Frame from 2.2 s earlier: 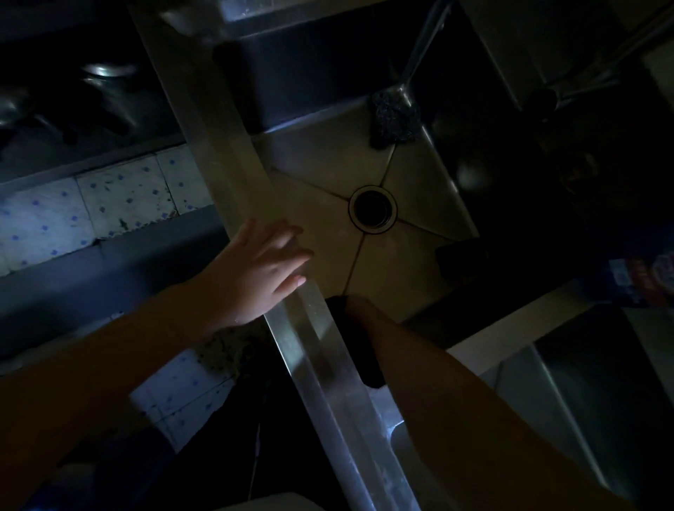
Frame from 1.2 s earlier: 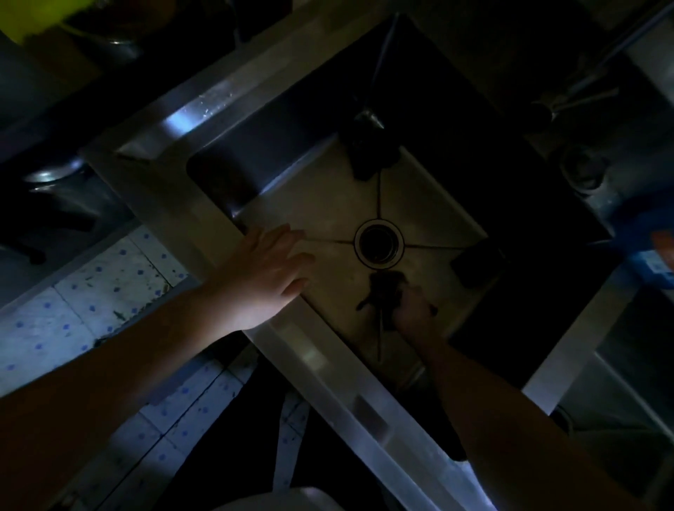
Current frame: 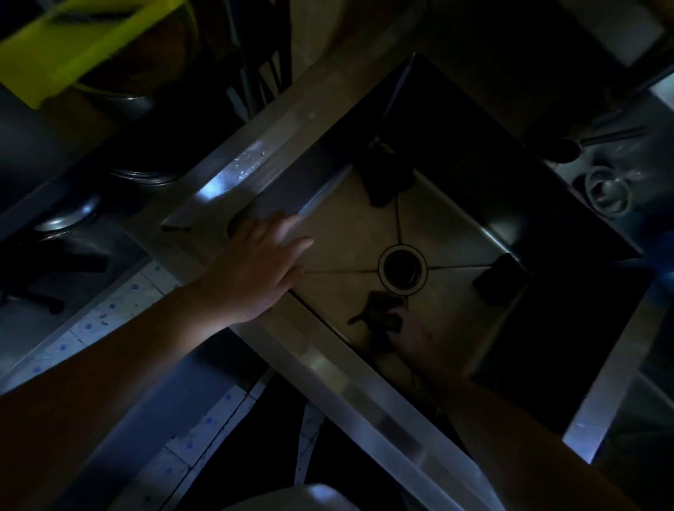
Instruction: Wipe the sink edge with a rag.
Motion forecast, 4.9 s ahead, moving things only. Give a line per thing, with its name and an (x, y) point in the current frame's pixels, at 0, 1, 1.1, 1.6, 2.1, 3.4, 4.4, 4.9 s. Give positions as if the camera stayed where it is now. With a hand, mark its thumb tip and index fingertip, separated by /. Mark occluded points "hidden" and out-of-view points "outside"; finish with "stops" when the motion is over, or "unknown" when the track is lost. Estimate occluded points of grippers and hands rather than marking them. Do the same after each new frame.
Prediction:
gray rag: (380, 316) (371, 225) (393, 235) (325, 264) (431, 238) (442, 247) (448, 309) (375, 307)
left hand: (299, 269)/(305, 238) (280, 228)/(279, 200) (286, 223)/(282, 198) (293, 214)/(286, 195) (328, 211)/(330, 184) (390, 190)/(401, 167) (357, 321)/(366, 297) (324, 327)/(322, 307)
right hand: (390, 328)/(386, 316) (383, 237)/(383, 226) (401, 246)/(401, 234) (336, 280)/(325, 266) (432, 252)/(433, 240) (446, 257)/(449, 244) (448, 325)/(455, 316) (382, 312)/(384, 303)

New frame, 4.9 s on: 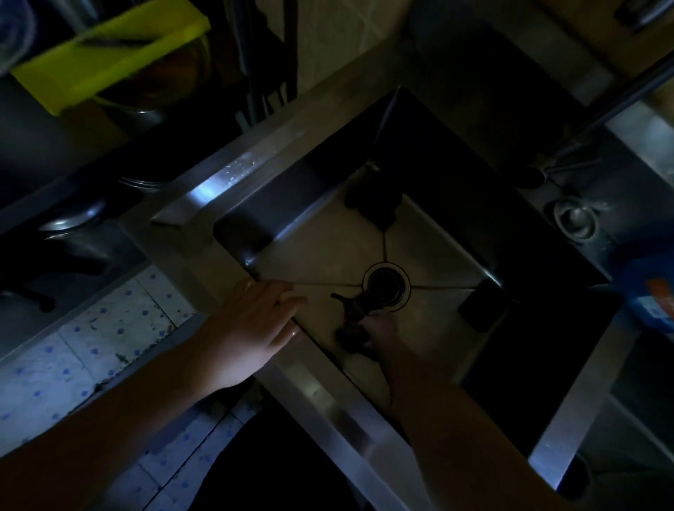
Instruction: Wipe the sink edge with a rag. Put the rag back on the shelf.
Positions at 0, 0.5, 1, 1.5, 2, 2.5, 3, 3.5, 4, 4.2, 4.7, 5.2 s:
gray rag: (356, 320) (365, 289) (374, 268) (378, 204) (349, 85) outside outside outside outside outside outside outside
left hand: (294, 324)/(296, 307) (274, 309)/(281, 282) (248, 276)/(258, 243) (191, 228)/(193, 172) outside unknown
right hand: (362, 325)/(365, 318) (364, 299)/(372, 285) (391, 296)/(380, 273) (422, 243)/(387, 228) (401, 104)/(351, 84) unknown

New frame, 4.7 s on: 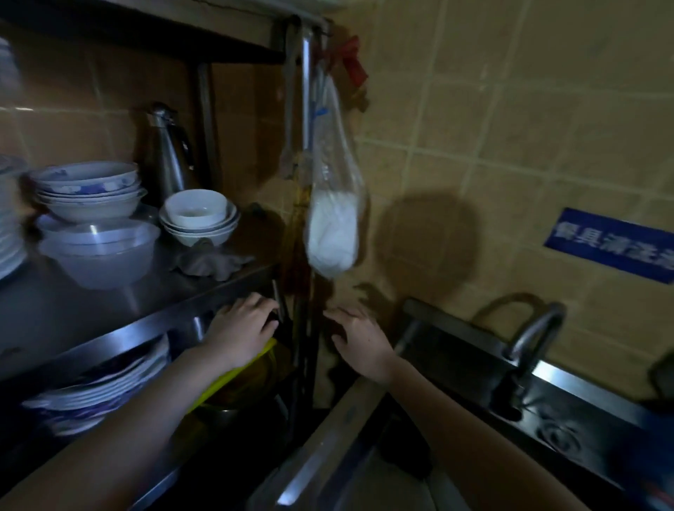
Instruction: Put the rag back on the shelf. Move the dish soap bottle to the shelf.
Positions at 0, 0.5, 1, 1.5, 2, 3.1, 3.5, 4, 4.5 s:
left hand: (278, 319)/(279, 304) (420, 362)/(417, 344) (543, 421)/(541, 401) (645, 453)/(639, 429) (671, 459)/(652, 414) outside outside outside outside
right hand: (336, 332)/(323, 309) (490, 414)/(475, 381) (655, 507)/(637, 461) outside outside outside outside outside outside

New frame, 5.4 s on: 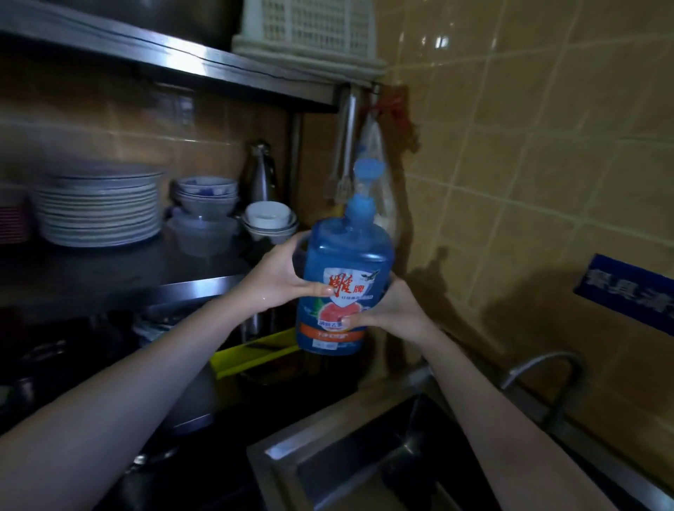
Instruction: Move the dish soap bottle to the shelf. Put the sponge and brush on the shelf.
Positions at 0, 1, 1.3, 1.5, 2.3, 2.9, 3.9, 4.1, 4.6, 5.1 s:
blue dish soap pump bottle: (343, 279) (228, 215) (223, 216) (224, 217) (222, 219) (222, 219) hidden hidden hidden hidden
left hand: (337, 292)/(324, 237) (220, 219)/(215, 194) (217, 216)/(211, 197) (217, 216)/(209, 199) (233, 246)/(224, 223) (313, 347)/(315, 330) (404, 448)/(407, 434) (412, 457)/(415, 445) (414, 469)/(417, 450) (422, 485)/(413, 452)
right hand: (345, 327)/(352, 280) (233, 244)/(238, 216) (229, 241)/(233, 221) (229, 239)/(235, 221) (278, 270)/(282, 252) (380, 369)/(382, 351) outside outside outside outside/(461, 503)

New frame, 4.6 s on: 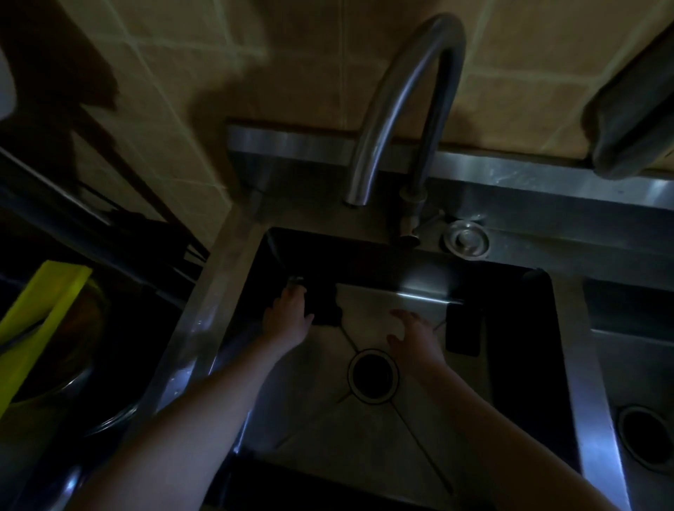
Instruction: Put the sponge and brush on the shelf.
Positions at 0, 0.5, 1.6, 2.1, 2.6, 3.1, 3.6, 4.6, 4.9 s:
steel wool scrubber: (319, 303) (319, 303) (347, 302) (376, 306) (388, 310) (366, 318) (316, 322) outside hidden
dark rectangular sponge: (462, 329) (462, 329) (462, 329) (461, 322) (458, 325) (444, 331) (432, 308) outside outside
left hand: (312, 314)/(303, 292) (326, 307)/(302, 284) (357, 320)/(341, 291) (384, 322)/(370, 292) (394, 327)/(380, 297) (379, 336)/(363, 306) (330, 333)/(302, 300) outside unknown
right hand: (390, 337)/(392, 308) (364, 315)/(366, 292) (436, 354)/(438, 333) (455, 336)/(466, 313) (446, 340)/(462, 320) (435, 347)/(453, 323) (431, 334)/(441, 294) outside outside

